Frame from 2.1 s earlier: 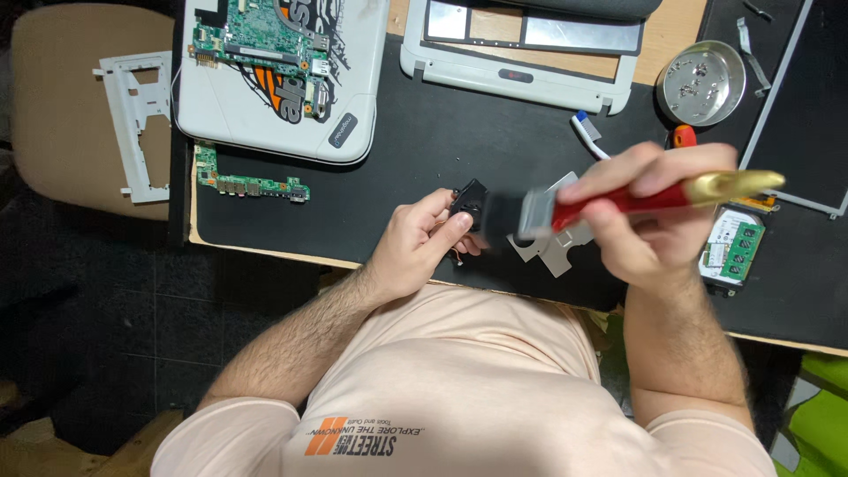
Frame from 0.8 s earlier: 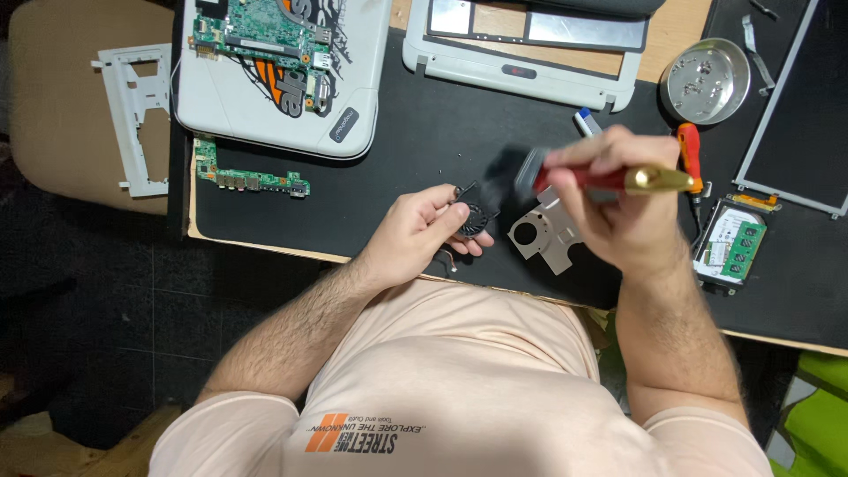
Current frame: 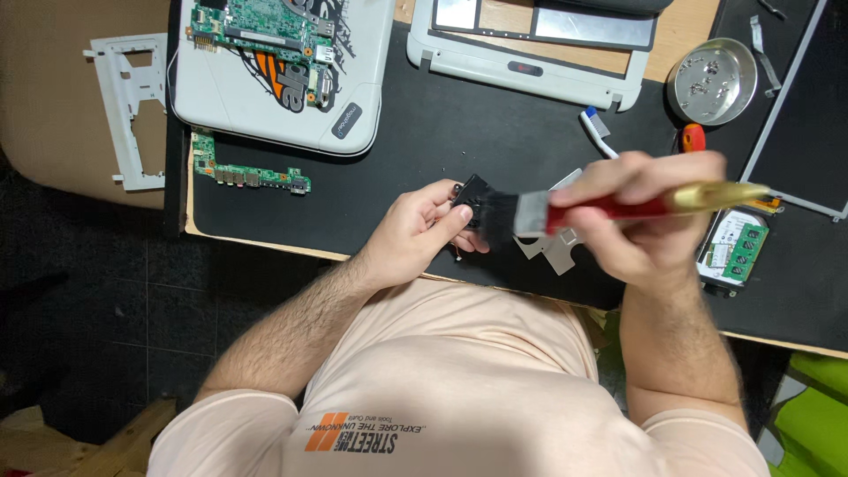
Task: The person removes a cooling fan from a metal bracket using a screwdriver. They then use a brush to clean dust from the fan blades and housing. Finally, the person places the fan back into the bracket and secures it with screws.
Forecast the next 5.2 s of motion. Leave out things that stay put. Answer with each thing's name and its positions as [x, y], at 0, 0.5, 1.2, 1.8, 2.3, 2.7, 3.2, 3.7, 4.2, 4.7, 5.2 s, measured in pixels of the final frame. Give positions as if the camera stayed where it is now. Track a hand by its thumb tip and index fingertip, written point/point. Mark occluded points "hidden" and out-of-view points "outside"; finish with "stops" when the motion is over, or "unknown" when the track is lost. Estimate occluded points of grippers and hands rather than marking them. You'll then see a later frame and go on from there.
red-handled paintbrush: [607, 209] [618, 200] [625, 204] [615, 199] [581, 206] [618, 210] [615, 181] [604, 191] [582, 200] [583, 187] [605, 195]
right hand: [575, 206]/[641, 192] [598, 188]/[660, 186] [596, 193]/[656, 190] [588, 190]/[647, 182] [542, 201]/[595, 194] [589, 206]/[645, 196] [579, 174]/[635, 169] [572, 184]/[624, 180] [552, 196]/[603, 186] [553, 183]/[606, 173] [574, 189]/[625, 173]

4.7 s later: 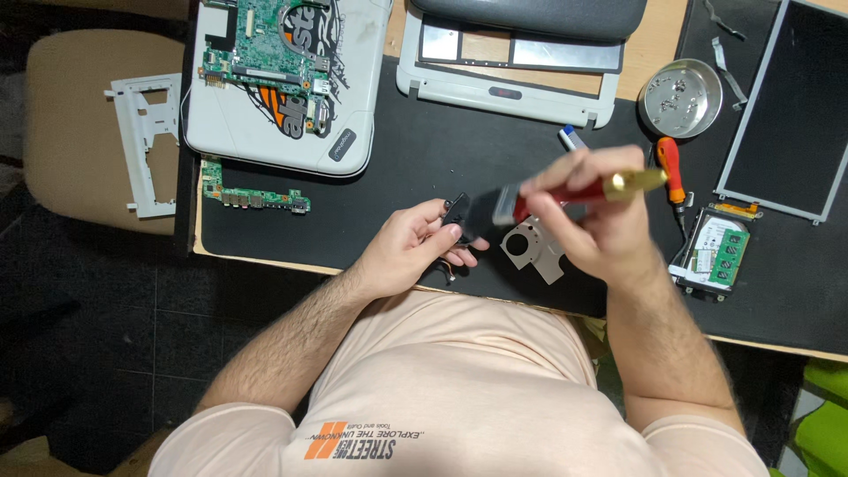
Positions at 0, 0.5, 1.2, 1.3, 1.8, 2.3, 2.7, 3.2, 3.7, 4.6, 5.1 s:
red-handled paintbrush: [556, 196] [576, 202] [554, 200] [582, 180] [561, 186] [555, 200] [587, 177] [562, 200] [566, 199] [566, 188] [570, 202]
left hand: [458, 230]/[475, 225] [457, 233]/[473, 229] [455, 232]/[474, 232] [452, 228]/[472, 228] [458, 236]/[475, 226] [461, 241]/[476, 229] [464, 242]/[467, 241] [458, 230]/[458, 243] [460, 231]/[464, 239] [457, 230]/[475, 230] [458, 233]/[476, 227]
right hand: [530, 193]/[575, 182] [547, 198]/[592, 181] [530, 196]/[568, 187] [553, 169]/[597, 165] [532, 180]/[579, 174] [535, 199]/[579, 181] [564, 166]/[616, 161] [537, 198]/[585, 187] [542, 196]/[589, 181] [536, 184]/[582, 175] [543, 202]/[594, 189]

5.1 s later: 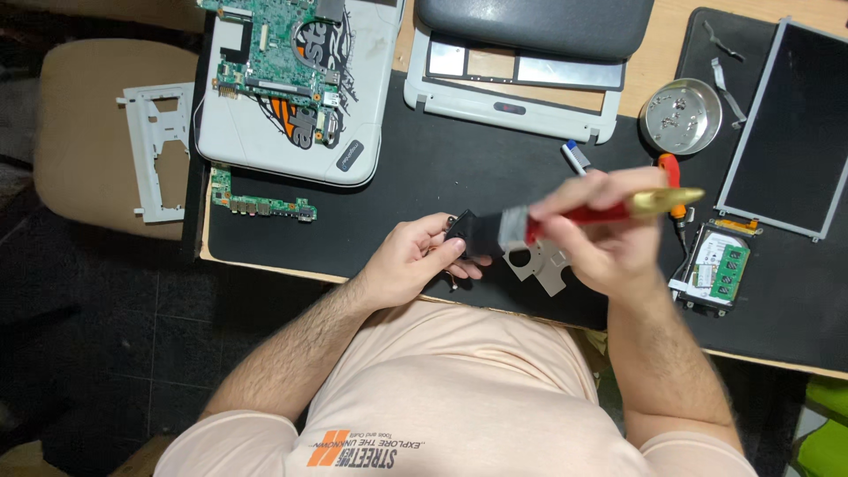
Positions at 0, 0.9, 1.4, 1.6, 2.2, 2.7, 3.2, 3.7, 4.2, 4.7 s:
red-handled paintbrush: [572, 216] [563, 211] [563, 210] [582, 222] [567, 225] [579, 228] [583, 218] [556, 254] [554, 245] [586, 209]
left hand: [461, 244]/[479, 238] [458, 242]/[477, 239] [462, 243]/[471, 247] [461, 245]/[461, 256] [463, 248]/[475, 239] [462, 244]/[467, 251] [462, 240]/[453, 253] [454, 237]/[470, 232] stops
right hand: [546, 216]/[596, 203] [533, 207]/[579, 204] [541, 207]/[584, 198] [561, 218]/[615, 202] [543, 228]/[593, 211] [546, 234]/[603, 214] [561, 211]/[613, 209] [531, 257]/[572, 247] [522, 248]/[569, 248] [554, 204]/[603, 200]

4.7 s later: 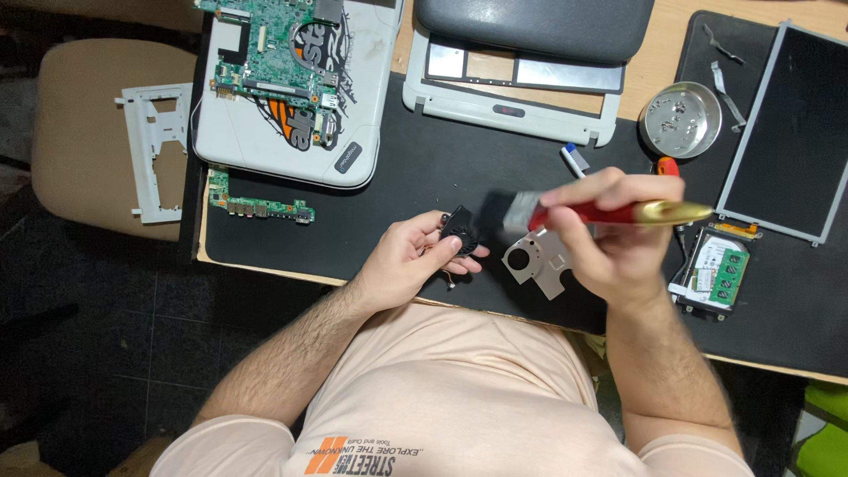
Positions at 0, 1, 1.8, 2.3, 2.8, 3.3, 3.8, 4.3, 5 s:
red-handled paintbrush: [586, 212] [560, 212] [578, 251] [581, 228] [575, 225] [562, 217] [549, 251] [584, 225] [617, 202]
right hand: [554, 207]/[603, 203] [532, 207]/[578, 199] [548, 248]/[606, 246] [558, 222]/[618, 224] [543, 215]/[591, 221] [537, 200]/[581, 209] [519, 252]/[567, 259] [549, 213]/[601, 216] [630, 212]/[656, 200]

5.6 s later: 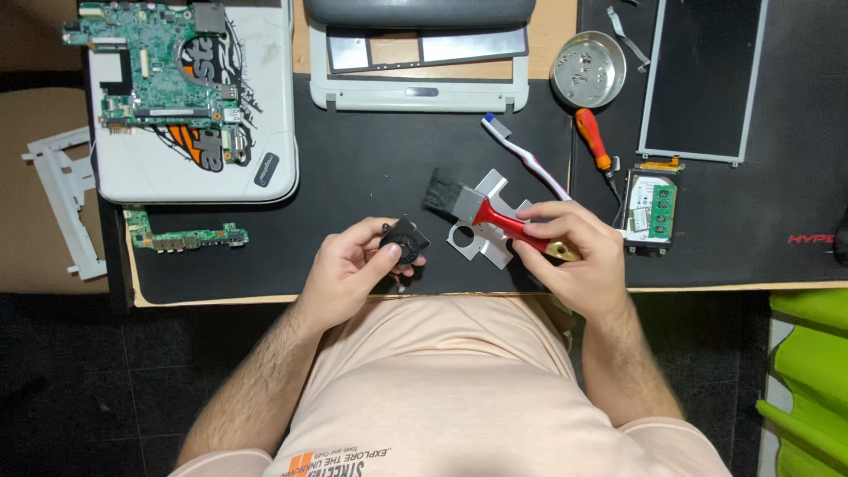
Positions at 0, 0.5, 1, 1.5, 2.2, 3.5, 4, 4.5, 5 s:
red-handled paintbrush: [501, 220] [516, 165] [513, 94] stops
small black cooling fan: [404, 242] [412, 247] [410, 256] [408, 245] [429, 240] [435, 229] [436, 242] [437, 243] [433, 249]
silver metal fan bracket: [490, 228] [490, 228] [490, 228] [490, 228] [483, 203] [479, 220] [454, 217] stops
left hand: [398, 247]/[412, 229] [406, 251]/[413, 221] [405, 256]/[406, 232] [414, 259]/[385, 225] [425, 252]/[425, 230] [426, 240]/[423, 215] [415, 241]/[427, 246] [414, 238]/[427, 241] [421, 236]/[432, 225]
right hand: [513, 238]/[525, 231] [536, 181]/[531, 182] [511, 172]/[495, 163] [432, 260]/[431, 242] [451, 255]/[456, 240] [472, 250]/[494, 227] [442, 253]/[457, 210] [456, 245]/[459, 216] [453, 247]/[463, 227]

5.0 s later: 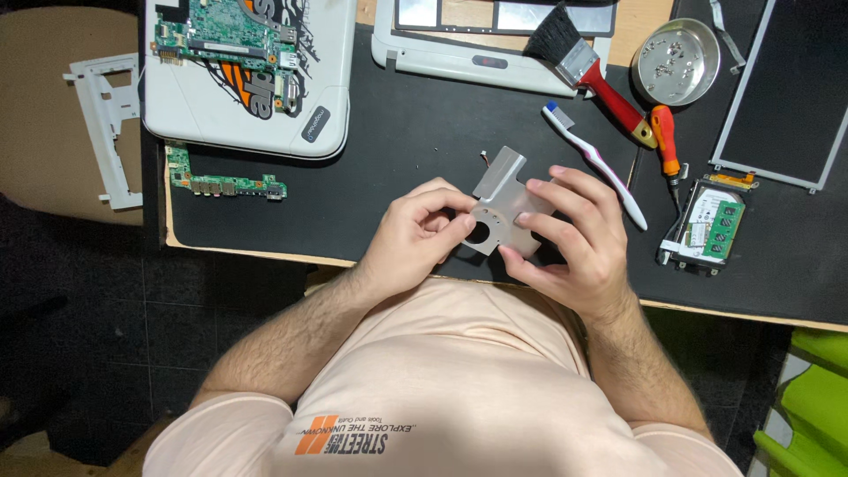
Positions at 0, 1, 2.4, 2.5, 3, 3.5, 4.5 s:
small black cooling fan: [478, 233] hidden [484, 212] [484, 212] [486, 206] [482, 207] [479, 203]
silver metal fan bracket: [507, 208] [492, 222] [507, 185] [507, 182] [511, 176] [510, 163] [504, 142]
left hand: [467, 217]/[480, 208] [485, 240]/[479, 244] [464, 231]/[444, 227] [468, 228]/[456, 222] [504, 244]/[481, 231] [490, 232]/[481, 229] [482, 231]/[484, 231]
right hand: [501, 234]/[517, 215] [489, 248]/[507, 240] [511, 213]/[519, 196] [509, 215]/[518, 197] [506, 219]/[514, 198] stops

